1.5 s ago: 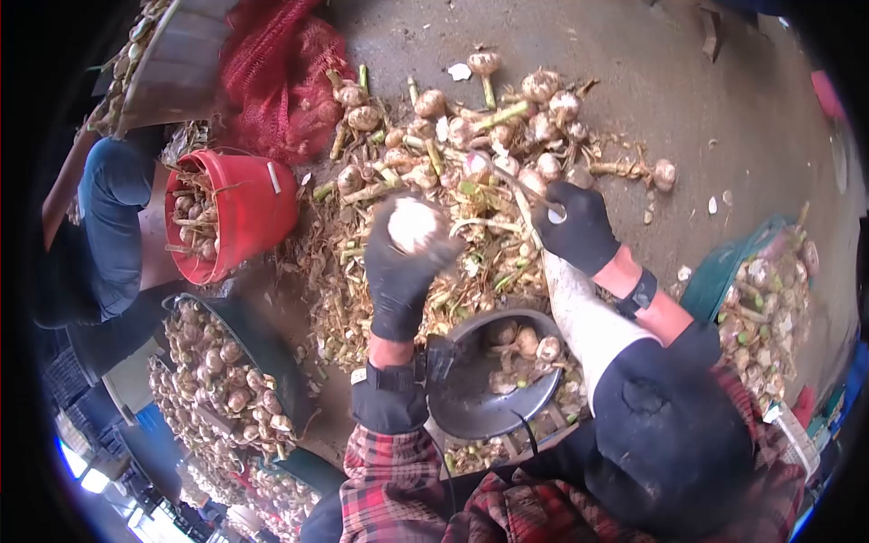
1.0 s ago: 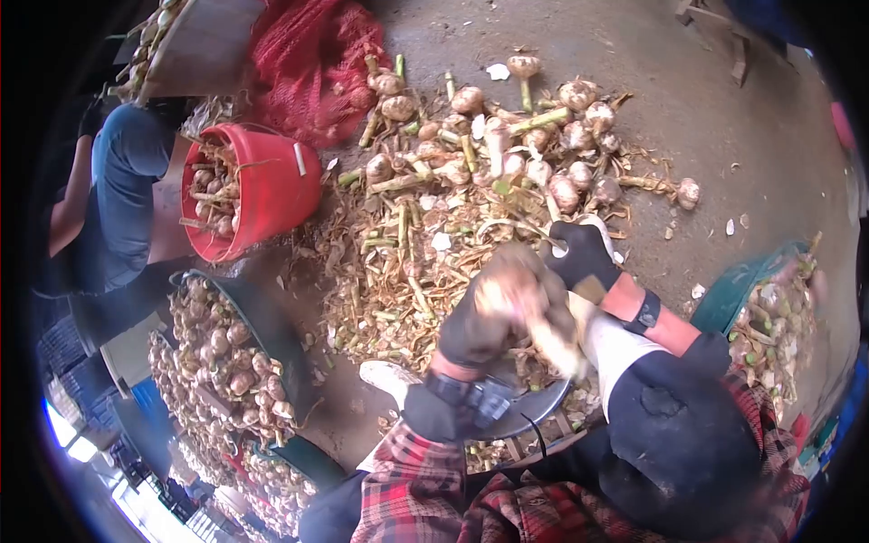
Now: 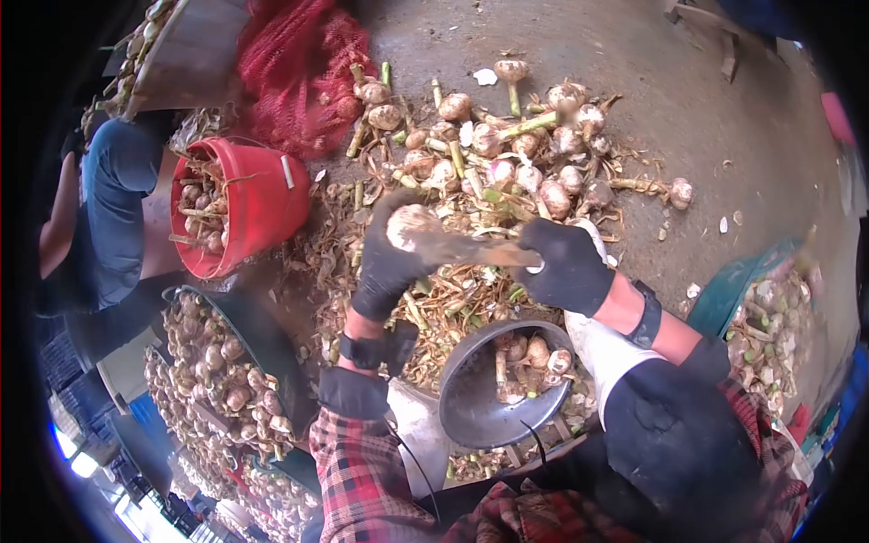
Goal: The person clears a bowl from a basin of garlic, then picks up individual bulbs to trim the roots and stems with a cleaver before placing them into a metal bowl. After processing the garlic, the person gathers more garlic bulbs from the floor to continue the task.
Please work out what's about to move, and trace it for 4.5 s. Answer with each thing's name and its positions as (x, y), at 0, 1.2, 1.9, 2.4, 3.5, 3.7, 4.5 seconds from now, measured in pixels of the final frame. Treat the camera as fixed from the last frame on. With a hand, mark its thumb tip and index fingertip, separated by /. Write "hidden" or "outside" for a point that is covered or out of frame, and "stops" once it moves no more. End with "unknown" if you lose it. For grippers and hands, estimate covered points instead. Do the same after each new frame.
cleaver: (468, 250) (533, 179) (522, 225) (540, 194) (548, 186) (532, 181) (481, 196)
garlic bulb with green stem: (410, 227) (427, 223) (497, 346) hidden hidden hidden hidden
garlic bulb with thin brown stem: (530, 178) (530, 178) (530, 178) (468, 198) (467, 243) (407, 233) (525, 355)
left hand: (452, 253)/(415, 193) (446, 219)/(429, 206) (502, 395)/(530, 312) (471, 206)/(483, 200) (510, 256)/(483, 223) (427, 221)/(419, 210) (555, 358)/(554, 329)
right hand: (515, 266)/(526, 249) (548, 232)/(553, 234) (552, 245)/(565, 237) (539, 270)/(546, 256) (570, 217)/(577, 212) (544, 233)/(550, 231) (522, 217)/(531, 208)

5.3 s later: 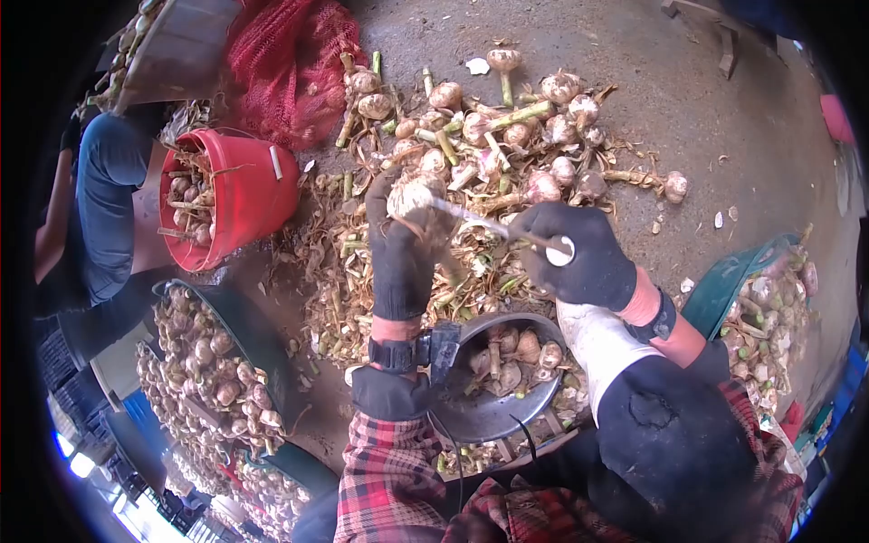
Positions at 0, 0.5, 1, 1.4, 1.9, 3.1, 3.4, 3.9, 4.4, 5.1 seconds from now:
cleaver: (475, 219) (451, 269) (496, 225) (524, 172) (525, 196) (446, 258) (449, 279) (468, 281) (462, 278) (483, 173)
garlic bulb with dry stem: (411, 202) (457, 224) (460, 253) (412, 230) (480, 289) hidden hidden hidden hidden hidden
large pinkish garlic bulb: (542, 187) (542, 187) (542, 187) (542, 187) (542, 187) (443, 219) (458, 229) (456, 255) (454, 249) (385, 229)
left hand: (416, 218)/(392, 181) (477, 251)/(442, 204) (488, 272)/(469, 238) (439, 233)/(419, 206) (499, 344)/(505, 283) (479, 262)/(450, 210) (481, 281)/(463, 236) (489, 299)/(473, 261) (479, 291)/(464, 249) (392, 241)/(382, 206)
right hand: (524, 267)/(532, 253) (521, 261)/(524, 227) (538, 240)/(545, 220) (550, 216)/(555, 213) (544, 220)/(553, 217) (512, 253)/(522, 227) (522, 272)/(520, 238) (517, 253)/(525, 229) (516, 262)/(515, 237) (509, 224)/(519, 226)

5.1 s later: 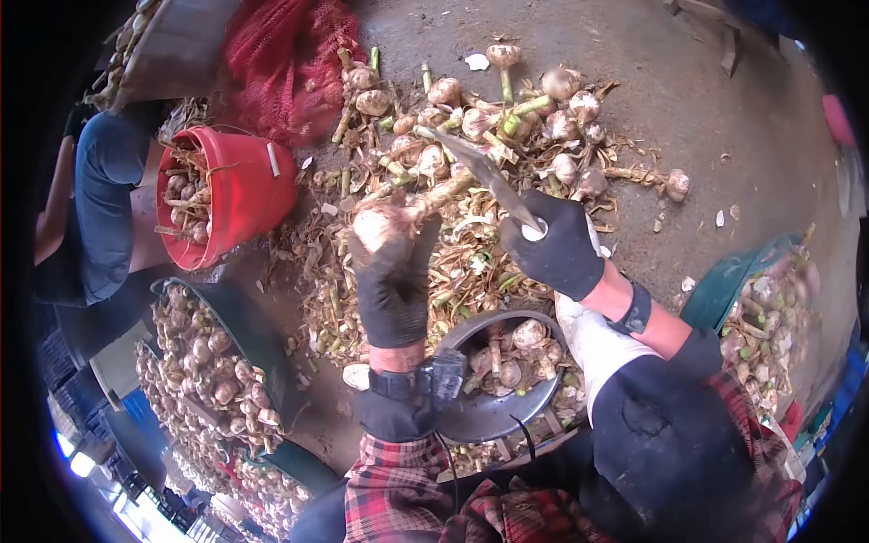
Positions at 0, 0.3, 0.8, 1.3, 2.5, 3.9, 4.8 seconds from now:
cleaver: (482, 170) (526, 189) (518, 119) (484, 208) (502, 176) (448, 230) (508, 166)
large pinkish garlic bulb: (382, 227) (434, 269) (534, 337) (534, 337) (534, 337) hidden hidden
garlic bulb with long green stem: (477, 124) (477, 124) (487, 124) (416, 211) (415, 237) (514, 334) (514, 334)
large white garlic bulb: (433, 163) (433, 163) (433, 163) (433, 163) (433, 163) (449, 186) (443, 210)
left hand: (388, 239)/(379, 203) (426, 299)/(449, 237) (477, 255)/(469, 229) (452, 219)/(418, 182) (422, 258)/(431, 211) (494, 226)/(449, 158) (486, 221)/(451, 182)
right hand: (509, 221)/(519, 223) (522, 214)/(532, 211) (543, 130)/(543, 119) (527, 228)/(529, 212) (518, 223)/(527, 223) (526, 239)/(531, 210) (554, 194)/(562, 180)

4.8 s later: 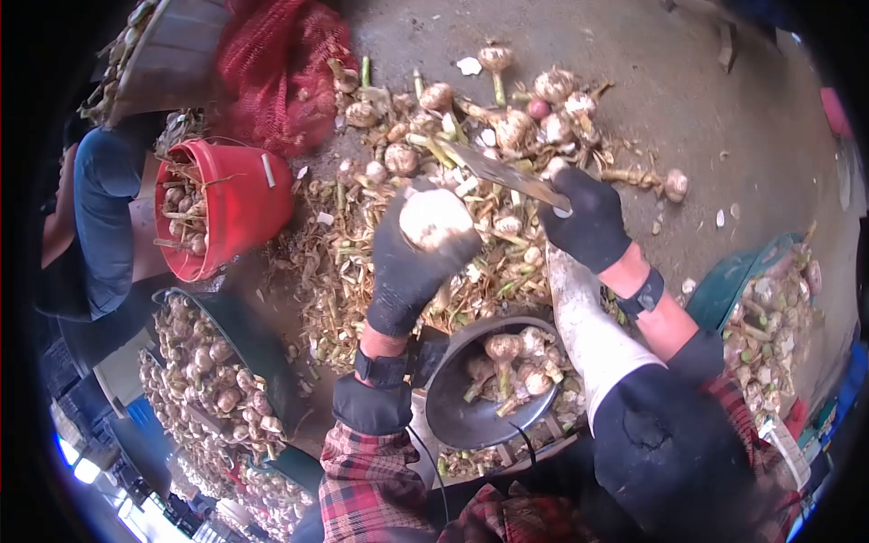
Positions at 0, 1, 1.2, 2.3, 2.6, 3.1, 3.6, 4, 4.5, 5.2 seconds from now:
cleaver: (500, 174) (483, 223) (483, 224) (492, 196) (499, 173) (480, 216) (479, 206) (524, 176) (539, 183) (530, 197)
large white garlic bulb: (434, 220) (503, 340) stops
garlic bulb with yellowish stem: hidden hidden (352, 175) (457, 256) (369, 210) (437, 326) (492, 273) (498, 272) (488, 282) hidden
small garlic bulb: (376, 172) (376, 172) (376, 172) (376, 172) (376, 172) (376, 172) (374, 173) (361, 179) (361, 179) (341, 183)
left hand: (474, 234)/(439, 194) (348, 182)/(333, 184) (365, 166)/(343, 177) (486, 265)/(461, 217) (394, 213)/(377, 191) (455, 335)/(471, 300) (383, 175)/(366, 162) (486, 277)/(501, 263) (492, 312)/(492, 295) (349, 194)/(340, 171)
right hand: (547, 201)/(555, 186) (511, 249)/(518, 242) (508, 249)/(515, 239) (532, 219)/(536, 206) (522, 217)/(529, 218) (510, 242)/(517, 236) (512, 243)/(517, 231) (536, 226)/(543, 222) (549, 230)/(554, 228) (539, 236)/(549, 239)

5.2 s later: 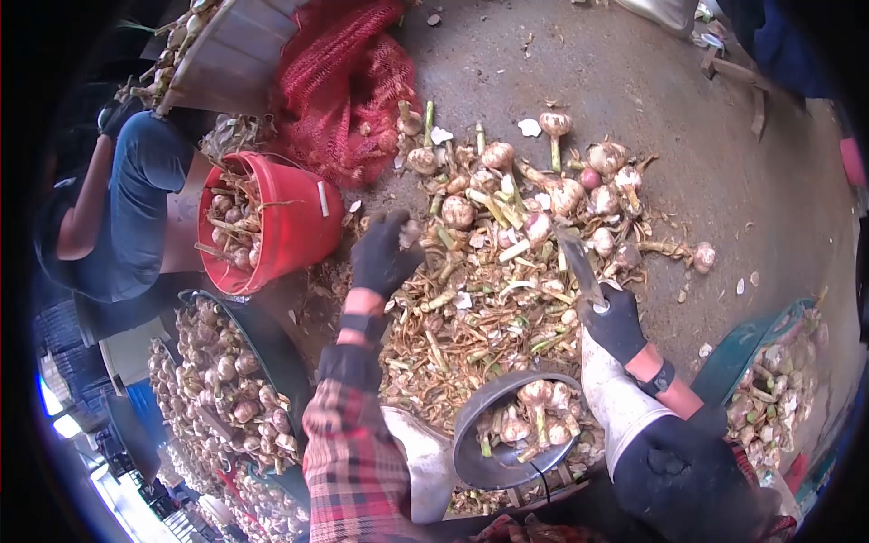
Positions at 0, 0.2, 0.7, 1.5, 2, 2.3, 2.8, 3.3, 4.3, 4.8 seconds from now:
cleaver: (578, 266) (577, 263) (575, 252) (573, 252) (567, 253) (560, 249) (482, 277) (563, 249) (523, 282) (534, 283)
small garlic bulb: (409, 232) (275, 215) hidden hidden hidden hidden hidden hidden hidden hidden
dirty garlic bulb with short stem: (410, 124) (410, 124) (415, 116) (403, 190) (399, 198) (396, 203) (492, 248) (508, 287) hidden hidden
garlic bulb with long green stem: (422, 160) (422, 160) (422, 160) (422, 160) (422, 160) (422, 160) (422, 160) (422, 160) (422, 222) (431, 256)
left hand: (411, 241)/(404, 218) (304, 234)/(282, 200) (423, 113)/(408, 91) (421, 187)/(394, 185) (421, 199)/(385, 185) (411, 204)/(393, 186) (520, 272)/(495, 228) (544, 308)/(530, 269) (414, 245)/(431, 223) (457, 258)/(430, 232)
right hand: (583, 303)/(591, 306) (583, 300)/(590, 301) (582, 289)/(591, 291) (579, 291)/(587, 292) (576, 293)/(585, 294) (572, 287)/(580, 288) (543, 290)/(552, 265) (588, 271)/(593, 264) (548, 308)/(554, 300) (548, 297)/(557, 291)

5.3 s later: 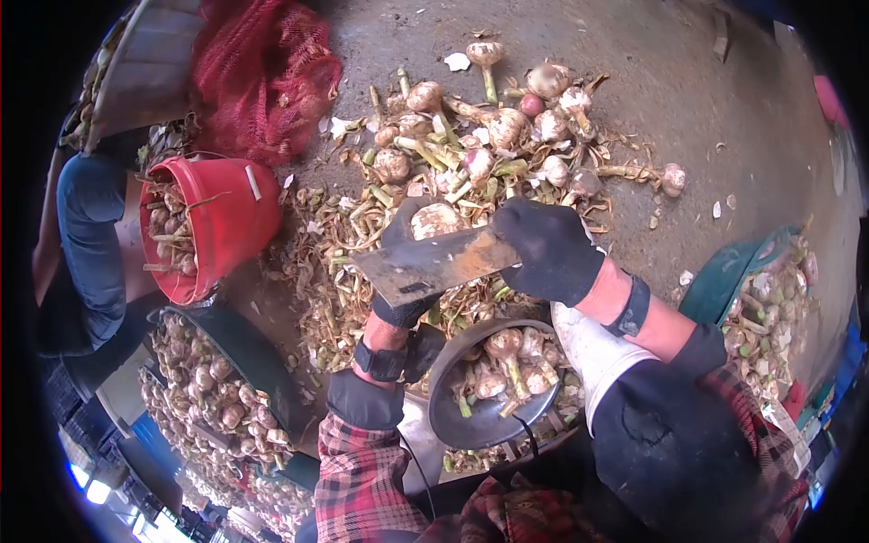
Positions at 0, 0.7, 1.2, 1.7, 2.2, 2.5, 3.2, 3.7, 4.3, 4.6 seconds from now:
cleaver: (434, 265) (479, 175) (476, 221) (480, 201) (456, 226) (431, 268) (467, 286) (518, 162) (493, 237) (487, 213)
garlic bulb with long green stem: (436, 223) (380, 214) (475, 343) (488, 368) (488, 368) (488, 368) (488, 368) (488, 368) hidden hidden
large dirty garlic bulb: (391, 166) (391, 166) (391, 166) (390, 165) (391, 229) (443, 224) (461, 251) (392, 227) (483, 338) (504, 372)
left hand: (466, 258)/(450, 213) (396, 204)/(390, 189) (464, 358)/(491, 297) (405, 171)/(370, 160) (433, 236)/(383, 195) (472, 256)/(432, 205) (484, 295)/(487, 267) (413, 226)/(400, 206) (484, 350)/(497, 297) (398, 197)/(394, 170)
right hand: (503, 260)/(499, 228) (504, 221)/(513, 220) (505, 251)/(512, 247) (511, 244)/(514, 231) (500, 249)/(511, 234) (508, 268)/(505, 237) (513, 267)/(514, 237) (543, 204)/(549, 204) (515, 258)/(519, 249) (516, 245)/(522, 241)

